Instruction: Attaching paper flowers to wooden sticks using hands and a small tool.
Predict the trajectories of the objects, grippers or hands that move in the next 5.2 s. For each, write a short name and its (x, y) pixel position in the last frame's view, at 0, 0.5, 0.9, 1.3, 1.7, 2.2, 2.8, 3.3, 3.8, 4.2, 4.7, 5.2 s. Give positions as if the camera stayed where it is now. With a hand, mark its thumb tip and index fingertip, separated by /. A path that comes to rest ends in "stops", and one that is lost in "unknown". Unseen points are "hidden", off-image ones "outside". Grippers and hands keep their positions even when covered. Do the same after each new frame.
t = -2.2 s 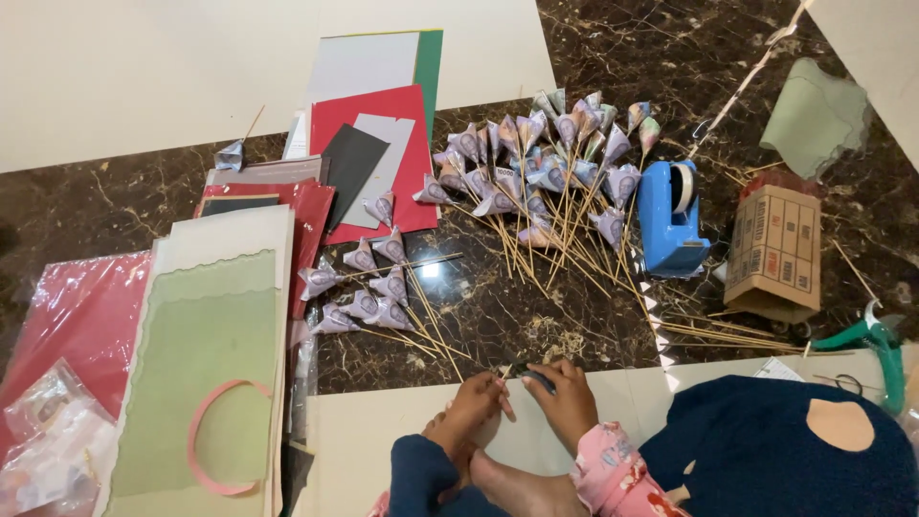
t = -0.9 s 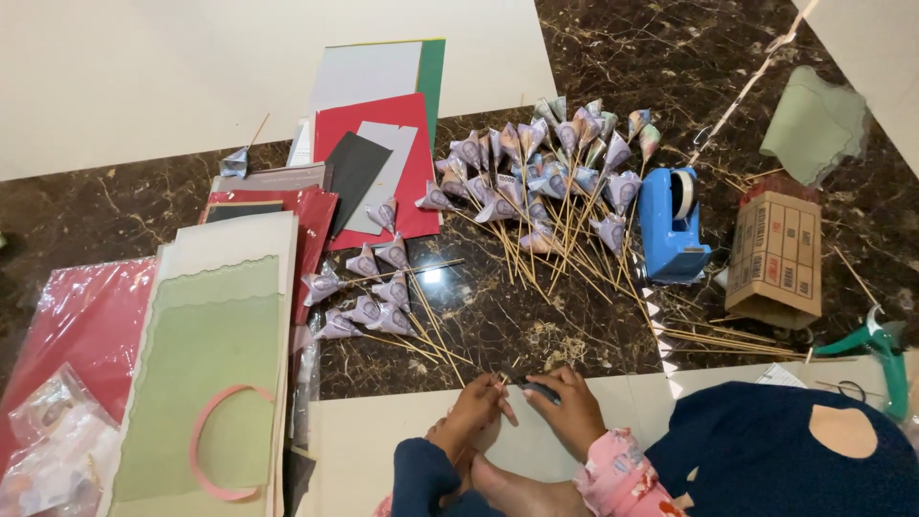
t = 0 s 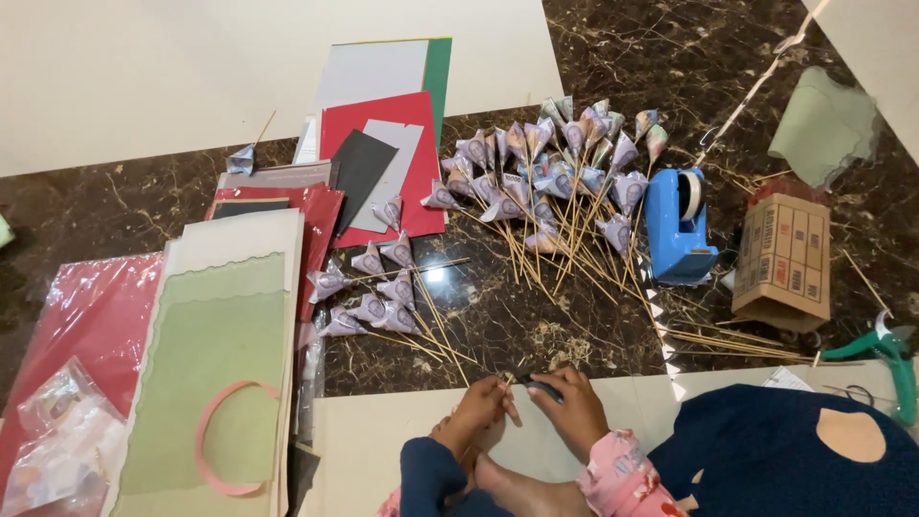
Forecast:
black utility knife: (546, 389) (547, 377) (547, 389) (544, 382) (547, 392) (546, 382) (565, 381) (564, 380) (563, 383) (562, 383) (557, 387) (545, 379)
lilac paper flower on wooden stick: (504, 388) (509, 382) (504, 386) (508, 382) (505, 387) (510, 383) (487, 360) (427, 367) (455, 371) (455, 368) (375, 319) (365, 344)
left hand: (502, 387)/(511, 395) (504, 387)/(510, 393) (505, 387)/(510, 392) (504, 386)/(510, 392) (503, 387)/(510, 394) (503, 387)/(512, 396) (491, 363)/(491, 360) (409, 294)/(424, 292) (486, 362)/(499, 359) (488, 388)/(508, 374) (445, 365)/(447, 359) (444, 367)/(455, 352)
right hand: (531, 393)/(532, 382) (535, 380)/(542, 369) (532, 393)/(535, 381) (532, 386)/(537, 373) (532, 396)/(534, 384) (533, 384)/(539, 372) (550, 376)/(547, 366) (548, 378)/(546, 369) (546, 381)/(543, 373) (543, 381)/(541, 371) (541, 389)/(546, 376) (542, 391)/(553, 371)

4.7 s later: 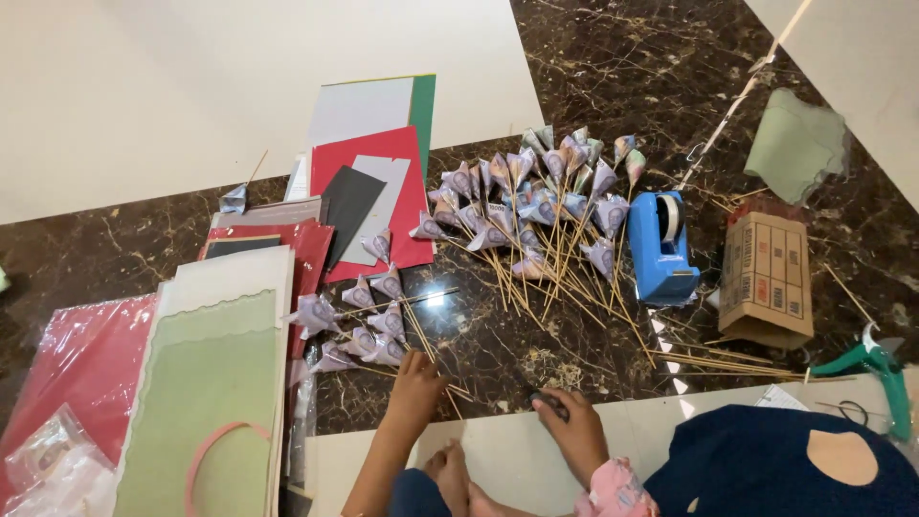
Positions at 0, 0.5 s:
lilac paper flower on wooden stick: (370, 340) (361, 366)

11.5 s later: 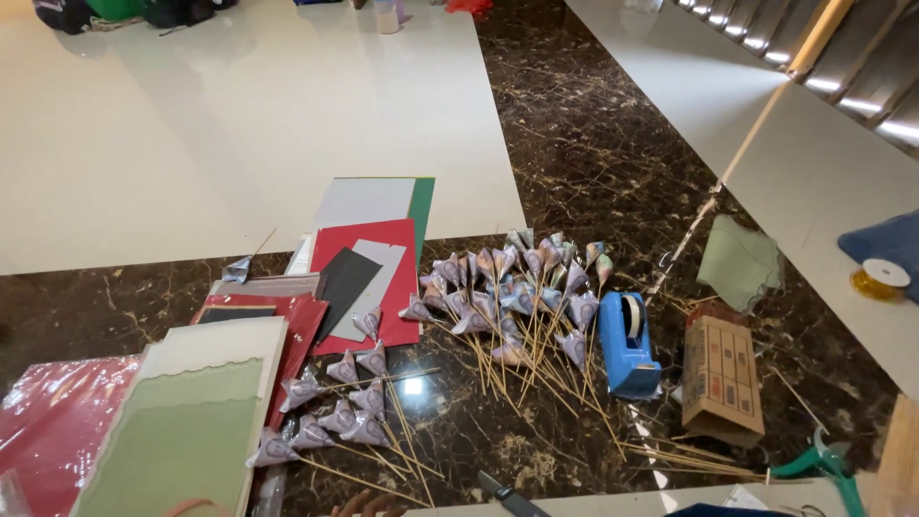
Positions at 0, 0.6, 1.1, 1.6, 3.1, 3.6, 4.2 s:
black utility knife: (520, 504) (520, 504) (520, 504) (509, 503) (512, 486) (503, 507) (505, 504)
paper flower on wooden stick: hidden hidden hidden (530, 378) outside outside outside

